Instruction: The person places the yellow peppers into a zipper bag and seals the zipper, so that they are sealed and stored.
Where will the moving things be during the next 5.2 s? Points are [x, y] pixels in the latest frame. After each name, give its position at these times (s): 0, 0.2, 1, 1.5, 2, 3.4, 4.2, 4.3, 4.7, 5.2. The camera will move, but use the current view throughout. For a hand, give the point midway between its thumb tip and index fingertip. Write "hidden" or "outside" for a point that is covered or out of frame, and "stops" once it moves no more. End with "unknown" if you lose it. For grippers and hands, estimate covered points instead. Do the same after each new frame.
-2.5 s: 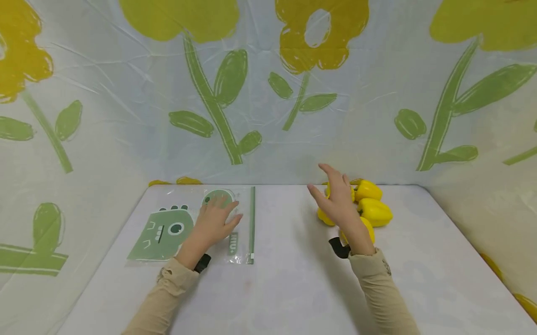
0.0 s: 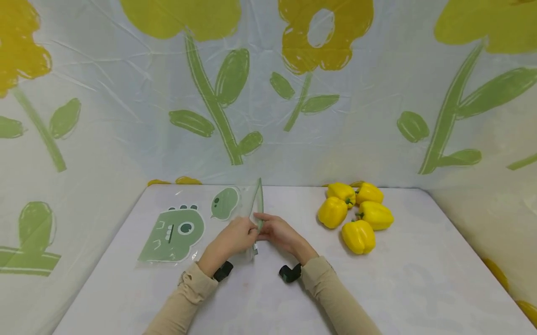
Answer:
yellow bell pepper: [332, 212] [332, 212] [332, 212] [324, 211] [311, 210] [283, 180] [256, 205] [255, 205] [245, 207] [241, 208]
right hand: [258, 223] [260, 223] [335, 185] [328, 208] [314, 211] [283, 182] [257, 210] stops

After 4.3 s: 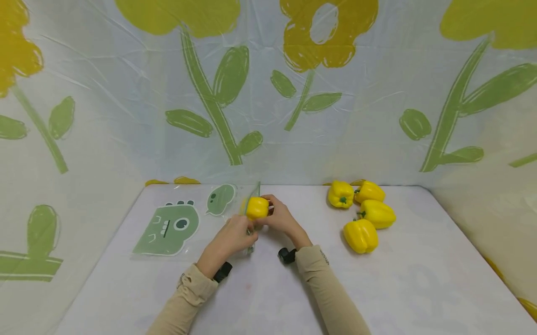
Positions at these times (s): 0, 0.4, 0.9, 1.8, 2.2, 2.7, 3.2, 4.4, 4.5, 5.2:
yellow bell pepper: [257, 207] [247, 211] [244, 214] [232, 217] stops
yellow bell pepper: [341, 195] [341, 195] [341, 195] [341, 195] [340, 194] [334, 192] [325, 196] [265, 203] [265, 203] [253, 204]
right hand: [257, 211] [255, 212] [254, 212] [292, 188] [345, 182] [334, 191] [330, 194] [269, 203] [268, 203] [257, 206]

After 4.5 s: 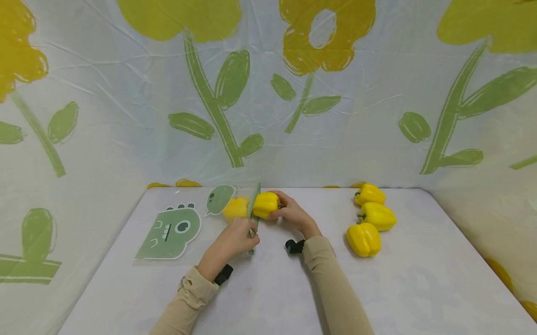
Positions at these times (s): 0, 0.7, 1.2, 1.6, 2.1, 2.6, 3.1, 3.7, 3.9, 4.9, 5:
yellow bell pepper: [265, 205] [254, 206] [252, 205] [246, 202] [241, 200] [239, 200] stops
yellow bell pepper: [363, 239] [363, 239] [363, 239] [363, 239] [363, 239] [363, 239] [363, 239] [359, 240] [358, 240] [317, 174] [308, 171]
right hand: [269, 205] [258, 208] [253, 204] [251, 205] [250, 202] [253, 203] [301, 192] [359, 234] [359, 234] [319, 170] [311, 168]

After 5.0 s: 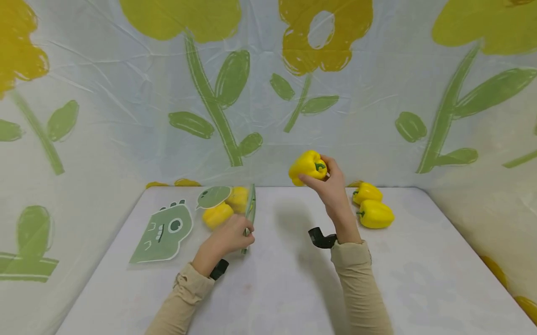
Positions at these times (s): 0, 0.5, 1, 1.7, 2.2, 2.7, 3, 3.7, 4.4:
yellow bell pepper: [307, 168] [274, 185] [260, 211] [250, 219] [246, 218] [235, 215] [233, 215] [227, 215] [227, 215]
right hand: [310, 166] [278, 187] [265, 214] [265, 221] [259, 223] [254, 225] [252, 226] [259, 218] [369, 201]

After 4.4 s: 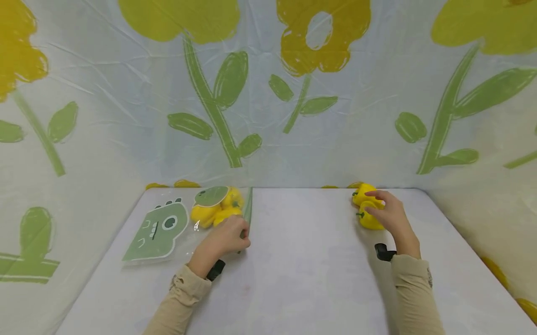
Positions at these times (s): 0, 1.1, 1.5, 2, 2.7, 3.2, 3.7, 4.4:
yellow bell pepper: [372, 215] [364, 214] [336, 197] [285, 186] [257, 209] [246, 213] [244, 215] [228, 215]
right hand: [369, 202] [363, 211] [341, 193] [293, 185] [263, 207] [252, 214] [262, 211] [248, 221]

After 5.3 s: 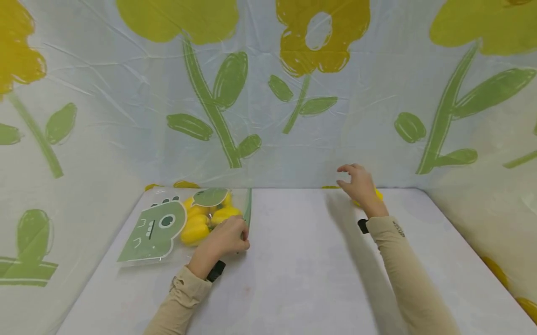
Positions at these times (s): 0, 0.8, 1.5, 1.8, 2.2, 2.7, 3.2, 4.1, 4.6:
yellow bell pepper: [371, 197] [362, 195] [333, 168] [307, 167] [276, 189] [257, 208] [247, 207] [241, 210] [236, 206]
right hand: [339, 178] [362, 197] [331, 170] [310, 166] [281, 188] [262, 208] [257, 206] [256, 209] [250, 213]

